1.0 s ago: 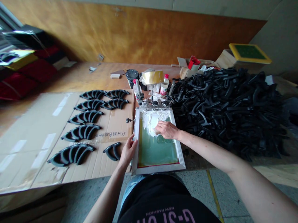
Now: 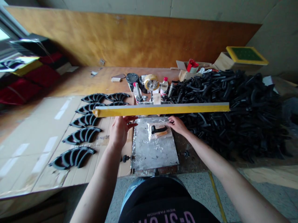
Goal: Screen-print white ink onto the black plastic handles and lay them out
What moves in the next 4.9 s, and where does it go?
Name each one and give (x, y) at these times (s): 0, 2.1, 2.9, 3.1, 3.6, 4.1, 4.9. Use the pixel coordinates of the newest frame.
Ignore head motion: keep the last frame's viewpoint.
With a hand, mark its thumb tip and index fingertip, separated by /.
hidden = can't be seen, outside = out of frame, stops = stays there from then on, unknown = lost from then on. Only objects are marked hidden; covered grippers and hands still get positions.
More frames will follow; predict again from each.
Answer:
screen printing frame: (159, 109) hidden (157, 142) (158, 143) (159, 114) (157, 112) (157, 112)
small ink squeegee: (157, 99) (157, 99) (156, 129) (156, 111) (157, 101) stops
black plastic handle: hidden hidden hidden hidden (158, 130) (102, 169) (100, 162)
right hand: (168, 123)/(169, 119) (165, 113)/(166, 104) (156, 131)/(155, 131) (156, 114)/(154, 106) (163, 130)/(162, 125) (176, 131)/(174, 132) (159, 132)/(156, 131)

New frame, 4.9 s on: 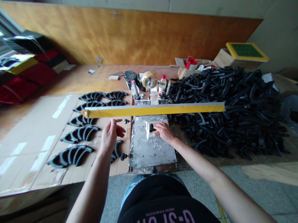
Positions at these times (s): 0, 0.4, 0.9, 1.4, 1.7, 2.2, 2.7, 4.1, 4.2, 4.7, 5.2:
screen printing frame: (155, 110) (155, 128) (155, 139) (156, 140) (156, 140) (161, 112) (178, 107) stops
small ink squeegee: (154, 98) (154, 98) (154, 116) (153, 130) (154, 114) (155, 98) stops
black plastic handle: (118, 149) (118, 149) (118, 149) (118, 149) (118, 149) (118, 149) (118, 149) (107, 126) (114, 114) (118, 111) hidden
black plastic handle: (113, 154) (113, 154) (113, 154) (113, 154) (113, 154) (113, 154) (113, 154) (102, 128) (109, 116) (113, 112) hidden
black plastic handle: (105, 154) (105, 154) (105, 154) (105, 154) (105, 154) (105, 154) (105, 154) (94, 132) (101, 117) (107, 112) hidden
black plastic handle: (96, 161) (96, 161) (96, 161) (96, 161) (96, 161) (96, 161) (96, 161) (88, 136) (95, 121) (102, 113) hidden
black plastic handle: (155, 128) hidden hidden hidden hidden (155, 128) (110, 159) (67, 145) (79, 125) (91, 113) hidden

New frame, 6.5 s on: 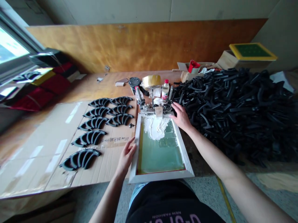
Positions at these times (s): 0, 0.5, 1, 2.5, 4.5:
screen printing frame: (159, 145) (164, 136) (163, 137) (159, 131) (151, 115)
left hand: (136, 143)/(135, 139) (124, 129)/(133, 128) (124, 128)/(132, 129) (120, 124)/(130, 123) (130, 124)/(130, 127)
right hand: (171, 115)/(170, 107) (178, 121)/(175, 119) unknown

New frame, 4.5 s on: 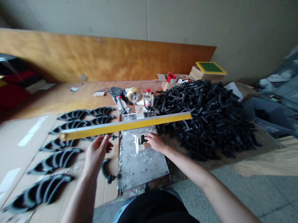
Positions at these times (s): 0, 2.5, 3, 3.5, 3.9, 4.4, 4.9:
screen printing frame: (133, 124) (135, 129) (134, 125) (134, 125) (134, 125) (134, 125) (140, 151)
black plastic handle: (146, 139) (139, 141) (123, 157) (98, 169) (96, 172) stops
left hand: (110, 136)/(111, 140) (97, 129)/(109, 127) (123, 158)/(127, 162) (101, 171)/(100, 180) (91, 177)/(94, 184) (101, 141)/(107, 142) (104, 147)/(113, 147)
right hand: (147, 142)/(144, 141) (158, 125)/(158, 123) (140, 159)/(139, 158) (165, 126)/(162, 125) (164, 132)/(160, 129) (143, 146)/(141, 139) (161, 124)/(159, 121)

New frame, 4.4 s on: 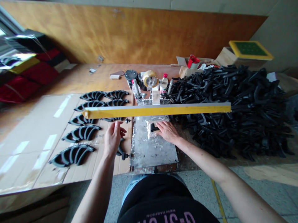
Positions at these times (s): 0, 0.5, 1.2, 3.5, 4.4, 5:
screen printing frame: (157, 110) (157, 138) (156, 139) (155, 111) (159, 134) (158, 140)
small ink squeegee: (156, 97) (156, 97) (156, 128) (155, 100) (155, 100) (156, 109)
black plastic handle: (156, 128) hidden hidden hidden (105, 151) (105, 151)
left hand: (119, 122)/(124, 124) (122, 129)/(129, 129) (136, 141)/(134, 135) unknown
right hand: (156, 133)/(154, 125) (176, 113)/(174, 110) (158, 131)/(158, 132) (159, 128)/(155, 126) (176, 114)/(176, 114) (155, 112)/(155, 109)

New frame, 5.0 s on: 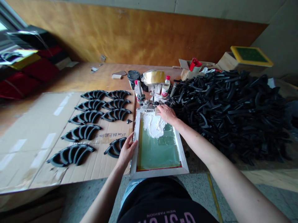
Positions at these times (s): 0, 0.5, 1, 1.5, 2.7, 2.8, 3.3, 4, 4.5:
screen printing frame: (158, 142) (162, 126) (162, 133) (157, 142) (161, 111) (162, 114) (159, 114) stops
small ink squeegee: (158, 111) (158, 103) (158, 103) (158, 116) (158, 100) stops
black plastic handle: hidden hidden hidden hidden (158, 129) (158, 129) (105, 163) (110, 153) hidden
black plastic handle: hidden hidden hidden hidden hidden hidden hidden (182, 128) (158, 130)
left hand: (138, 140)/(134, 134) (121, 117)/(132, 117) (125, 123)/(133, 124) (138, 140)/(135, 134) (126, 111)/(130, 107) (133, 118)/(136, 115) (108, 161)/(115, 163) (116, 147)/(115, 155) (125, 114)/(128, 119)
right hand: (157, 114)/(157, 111) (183, 105)/(181, 104) (178, 113)/(176, 113) (158, 119)/(158, 118) (168, 123)/(168, 120) (162, 131)/(162, 127) (183, 128)/(183, 129) (183, 133)/(182, 127) (162, 131)/(157, 126)

